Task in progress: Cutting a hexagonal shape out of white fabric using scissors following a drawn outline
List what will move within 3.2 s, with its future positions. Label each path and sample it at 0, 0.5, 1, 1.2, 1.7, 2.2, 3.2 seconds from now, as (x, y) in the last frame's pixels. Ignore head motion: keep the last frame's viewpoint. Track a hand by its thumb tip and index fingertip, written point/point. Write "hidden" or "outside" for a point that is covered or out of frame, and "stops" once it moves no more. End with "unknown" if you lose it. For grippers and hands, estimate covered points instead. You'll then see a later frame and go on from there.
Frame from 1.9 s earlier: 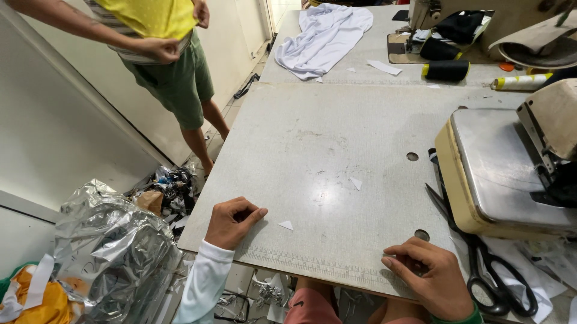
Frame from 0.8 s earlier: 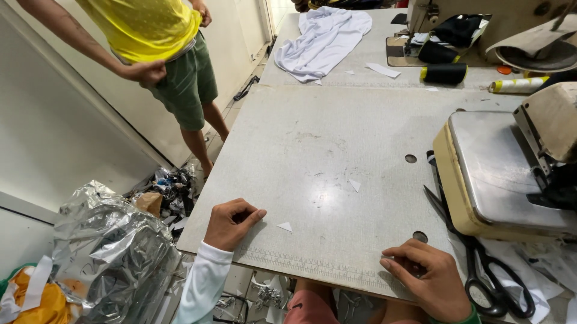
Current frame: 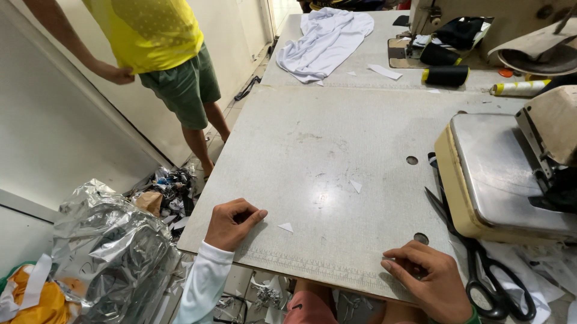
right hand: (385, 265)/(384, 259) (384, 264)/(383, 259) (386, 265)/(401, 268) (384, 266)/(393, 270) (383, 264)/(387, 266) stops

